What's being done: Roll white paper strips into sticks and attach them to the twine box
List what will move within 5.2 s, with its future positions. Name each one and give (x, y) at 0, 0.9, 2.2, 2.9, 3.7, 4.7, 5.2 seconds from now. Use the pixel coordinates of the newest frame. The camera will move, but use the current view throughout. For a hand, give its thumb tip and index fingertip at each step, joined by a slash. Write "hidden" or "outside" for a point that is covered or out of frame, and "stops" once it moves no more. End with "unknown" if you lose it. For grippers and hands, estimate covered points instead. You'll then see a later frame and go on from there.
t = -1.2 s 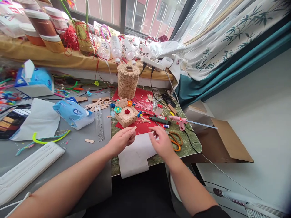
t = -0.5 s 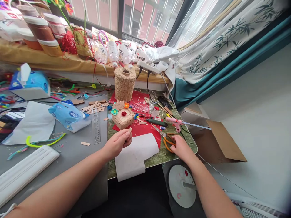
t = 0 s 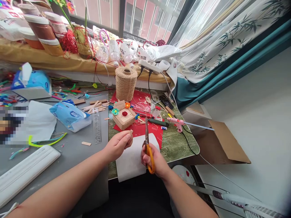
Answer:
orange-handled scissors: (148, 148) (136, 153) (139, 149) (151, 142) (151, 141) (138, 157) (138, 158)
left hand: (131, 134)/(127, 144) (131, 133)/(128, 145) (132, 133)/(128, 145) (140, 151)/(132, 158) (136, 141)/(134, 151) (127, 131)/(119, 145) (128, 134)/(123, 151)
right hand: (143, 156)/(145, 151) (134, 164)/(134, 156) (133, 152)/(137, 154) (138, 147)/(146, 144) (138, 139)/(145, 140) (133, 169)/(134, 164) (136, 170)/(136, 164)

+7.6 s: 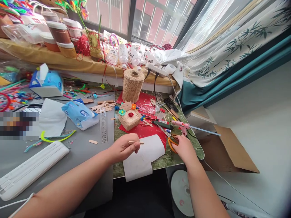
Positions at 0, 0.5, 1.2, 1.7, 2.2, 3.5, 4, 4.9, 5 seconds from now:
small wooden stick piece: (136, 143) (144, 140) (157, 137) (154, 140) hidden hidden (155, 141) hidden hidden
left hand: (139, 143)/(137, 153) (143, 140)/(140, 152) (136, 135)/(129, 140) (139, 137)/(133, 141) (140, 156)/(145, 152) (140, 158)/(145, 152) (140, 155)/(145, 152) (139, 157)/(146, 148) (140, 157)/(146, 149)
right hand: (172, 142)/(173, 138) (145, 143)/(145, 140) (158, 136)/(156, 130) (152, 143)/(150, 140) (149, 145)/(147, 144) (161, 156)/(159, 158) (156, 142)/(153, 142) (150, 144)/(150, 147) (152, 147)/(151, 149)

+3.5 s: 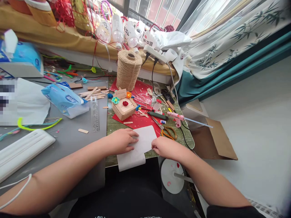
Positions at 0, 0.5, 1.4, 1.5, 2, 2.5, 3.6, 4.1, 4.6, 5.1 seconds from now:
small wooden stick piece: hidden (149, 131) hidden hidden hidden hidden hidden (140, 135) (140, 133) (144, 133)
left hand: (133, 148)/(138, 142) (133, 145)/(138, 142) (133, 147)/(140, 138) (133, 147)/(140, 139) (133, 147)/(140, 139) (133, 148)/(140, 140) (135, 147)/(141, 138) (140, 138)/(141, 134) (139, 135)/(138, 132) (138, 135)/(138, 136)
right hand: (154, 146)/(152, 147) (150, 132)/(147, 132) (144, 135)/(144, 137) (146, 137)/(145, 139) (148, 131)/(147, 132) (152, 144)/(152, 147) (152, 141)/(153, 144) (144, 135)/(144, 137) (142, 135)/(142, 135) (146, 133)/(144, 132)

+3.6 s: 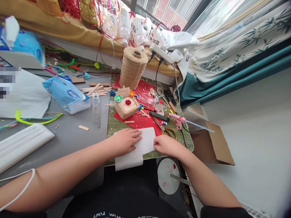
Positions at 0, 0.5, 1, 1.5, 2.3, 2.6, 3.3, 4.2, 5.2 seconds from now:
small wooden stick piece: hidden (143, 136) (142, 134) (146, 133) (154, 136) (157, 137) (143, 137) hidden (141, 134)
left hand: (135, 147)/(142, 139) (142, 139)/(143, 135) (141, 136)/(140, 133) (140, 136)/(140, 136) (134, 146)/(142, 139) (136, 142)/(140, 137) (142, 138)/(141, 138) (135, 145)/(142, 138) (138, 133)/(137, 134)
right hand: (153, 142)/(154, 145) (146, 136)/(146, 138) (145, 136)/(144, 136) (148, 134)/(145, 133) (155, 149)/(153, 151) (160, 138)/(158, 137) (146, 137)/(146, 139) (150, 144)/(150, 146) (144, 135)/(141, 134)

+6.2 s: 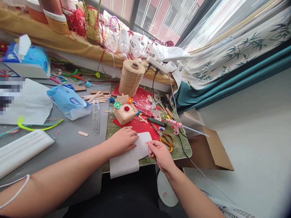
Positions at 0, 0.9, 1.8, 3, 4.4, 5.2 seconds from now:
small wooden stick piece: (147, 144) (143, 137) (152, 145) hidden (140, 141) (141, 139)
left hand: (137, 146)/(139, 140) (137, 143)/(138, 141) (134, 149)/(139, 142) (133, 145)/(137, 142) (140, 141)/(140, 140) (139, 141)/(139, 139)
right hand: (149, 144)/(146, 146) (144, 141)/(139, 138) (155, 146)/(151, 147) (152, 144)/(150, 144) (144, 141)/(142, 144) (142, 143)/(139, 142)

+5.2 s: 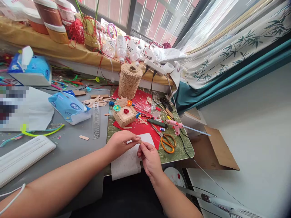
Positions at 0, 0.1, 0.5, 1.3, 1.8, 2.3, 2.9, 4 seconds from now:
small wooden stick piece: (140, 141) (140, 141) (142, 142) (142, 140) (143, 143) (144, 148) (142, 146) (144, 142)
white paper sheet: (128, 159) (128, 159) (128, 159) (131, 156) (133, 156) (136, 156) stops
left hand: (139, 143)/(139, 141) (139, 143)/(139, 142) (140, 144)/(142, 140) (136, 147)/(140, 145) (137, 146)/(139, 145) (141, 150)/(145, 143) (141, 149)/(140, 148) (140, 144)/(137, 141)
right hand: (141, 144)/(139, 143) (141, 144)/(139, 144) (144, 142)/(143, 143) (144, 142)/(141, 141) (150, 157)/(148, 157) (148, 148)/(146, 147) (145, 146)/(143, 146) (147, 143)/(147, 140)

